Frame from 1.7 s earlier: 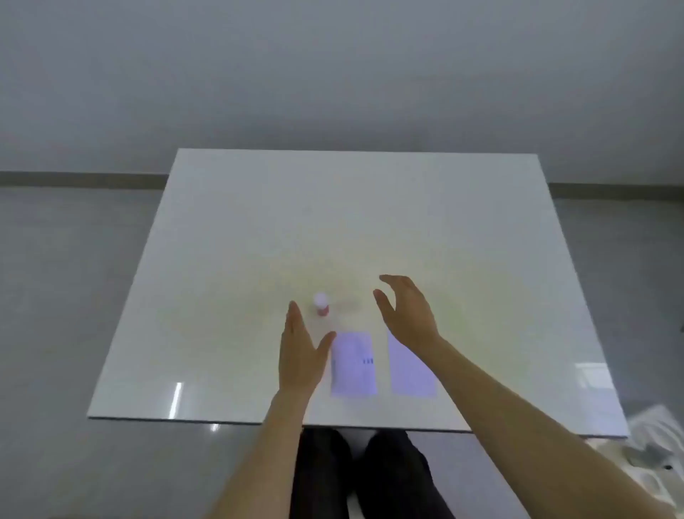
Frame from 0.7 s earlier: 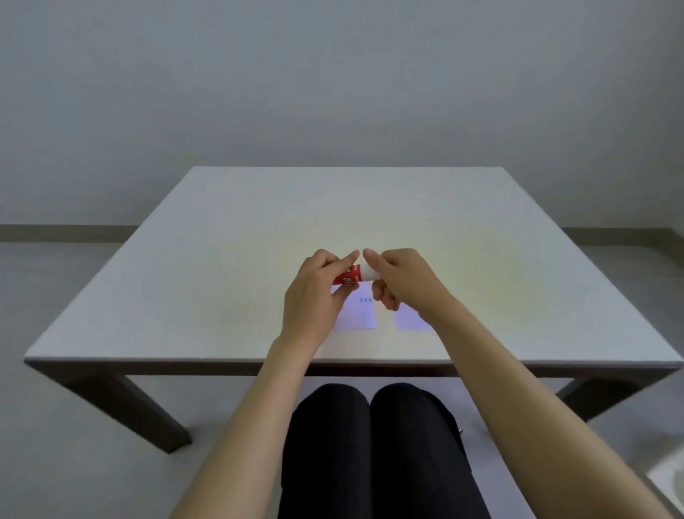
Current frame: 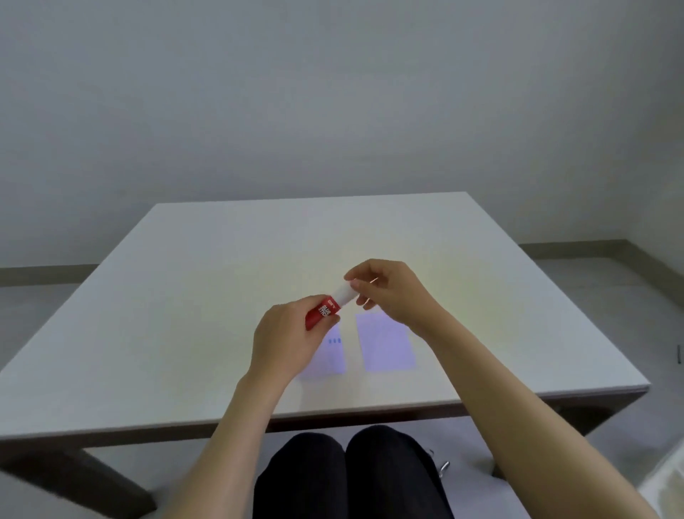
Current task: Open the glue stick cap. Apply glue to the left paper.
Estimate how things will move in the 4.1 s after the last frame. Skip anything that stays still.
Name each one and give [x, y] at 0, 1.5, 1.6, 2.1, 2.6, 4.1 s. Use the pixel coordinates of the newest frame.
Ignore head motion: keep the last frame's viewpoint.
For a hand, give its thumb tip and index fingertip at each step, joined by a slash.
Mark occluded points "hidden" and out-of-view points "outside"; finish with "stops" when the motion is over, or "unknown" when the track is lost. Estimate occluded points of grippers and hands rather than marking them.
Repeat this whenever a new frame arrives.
red and white glue stick: [322, 312] [307, 299] [313, 297] [319, 300] [313, 301] [323, 323]
white glue stick cap: [348, 291] [416, 291] stops
left hand: [332, 314]/[333, 309] [295, 290]/[302, 291] [301, 287]/[306, 287] [308, 289]/[308, 282] [305, 290]/[309, 285] [306, 364]/[299, 312]
right hand: [361, 283]/[352, 284] [329, 309]/[327, 300] [337, 295]/[332, 311] [349, 289]/[343, 326] [334, 301]/[330, 313] [321, 320]/[321, 316]

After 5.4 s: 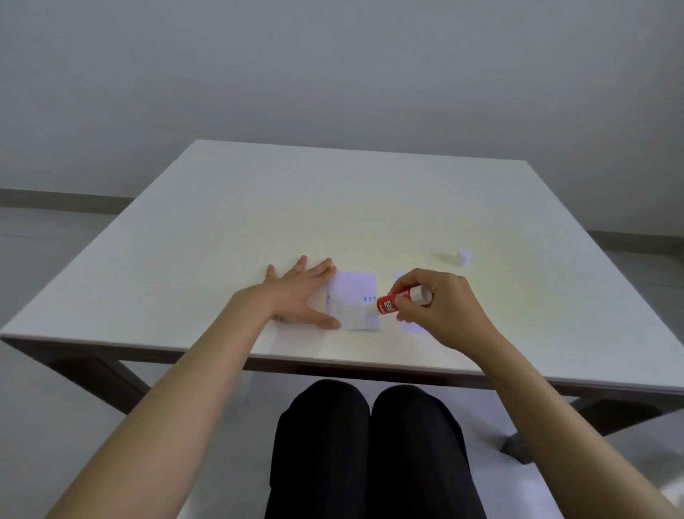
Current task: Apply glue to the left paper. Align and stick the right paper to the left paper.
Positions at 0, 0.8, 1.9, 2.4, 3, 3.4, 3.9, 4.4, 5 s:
red and white glue stick: [398, 302] [386, 292] [315, 215] [310, 229] stops
paper slip with printed text: [353, 301] [353, 301] [353, 301] [353, 301] [384, 296] [409, 256] [427, 285] [425, 294] [424, 300]
left hand: [340, 324]/[334, 263] [339, 324]/[331, 262] [324, 203]/[319, 219] [317, 223]/[312, 233] [312, 242]/[307, 230] [373, 260]/[385, 265] [400, 287]/[405, 291] [399, 296]/[402, 299] [398, 301]/[395, 296]
right hand: [399, 299]/[393, 297] [389, 288]/[382, 286] [389, 294]/[374, 289] [329, 344]/[342, 343] [387, 303]/[384, 308] [445, 288]/[445, 290] [455, 302]/[453, 311] [453, 313]/[454, 322] [455, 318]/[460, 314]

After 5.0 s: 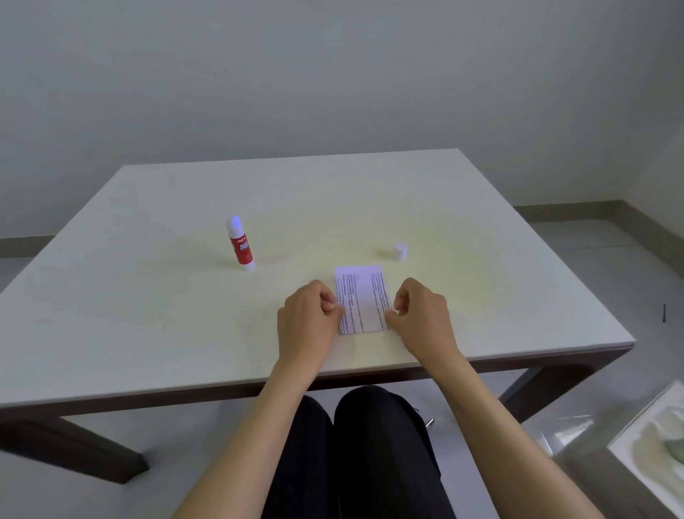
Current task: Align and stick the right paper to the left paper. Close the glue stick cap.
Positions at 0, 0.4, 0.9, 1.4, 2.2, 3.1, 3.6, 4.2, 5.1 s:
red and white glue stick: [240, 245] [240, 245] [240, 245] [240, 245] [240, 245] [242, 242] [290, 234] [301, 235] [267, 254]
white glue stick cap: [400, 251] [400, 251] [400, 251] [400, 251] [400, 251] [400, 251] [400, 251] [400, 251] [358, 241]
paper slip with printed text: [362, 300] [361, 303] [359, 298] [359, 298] [326, 297] [313, 299] stops
left hand: [338, 304]/[333, 300] [354, 323]/[343, 282] [353, 323]/[347, 278] [353, 326]/[345, 273] [315, 322]/[307, 266] [251, 244]/[250, 255] [294, 230]/[301, 224] [302, 227]/[308, 222] [276, 243]/[276, 244]
right hand: [395, 313]/[398, 308] [397, 306]/[390, 295] [341, 309]/[354, 268] [335, 345]/[336, 295] [357, 315]/[368, 275] [346, 291]/[351, 262] [307, 250]/[305, 266] [309, 272]/[318, 271] [386, 256]/[390, 213]

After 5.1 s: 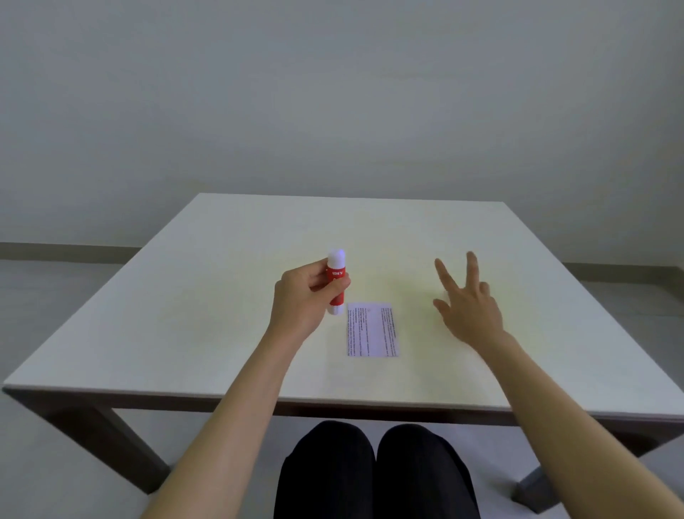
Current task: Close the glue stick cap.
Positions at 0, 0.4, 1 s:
red and white glue stick: [337, 284] [355, 299] [353, 306]
white glue stick cap: [417, 280] [398, 272] [375, 295]
left hand: [346, 275]/[345, 275] [363, 300]/[361, 290] [365, 309]/[366, 293]
right hand: [436, 297]/[442, 258] [395, 274]/[393, 261] [366, 278]/[399, 302]

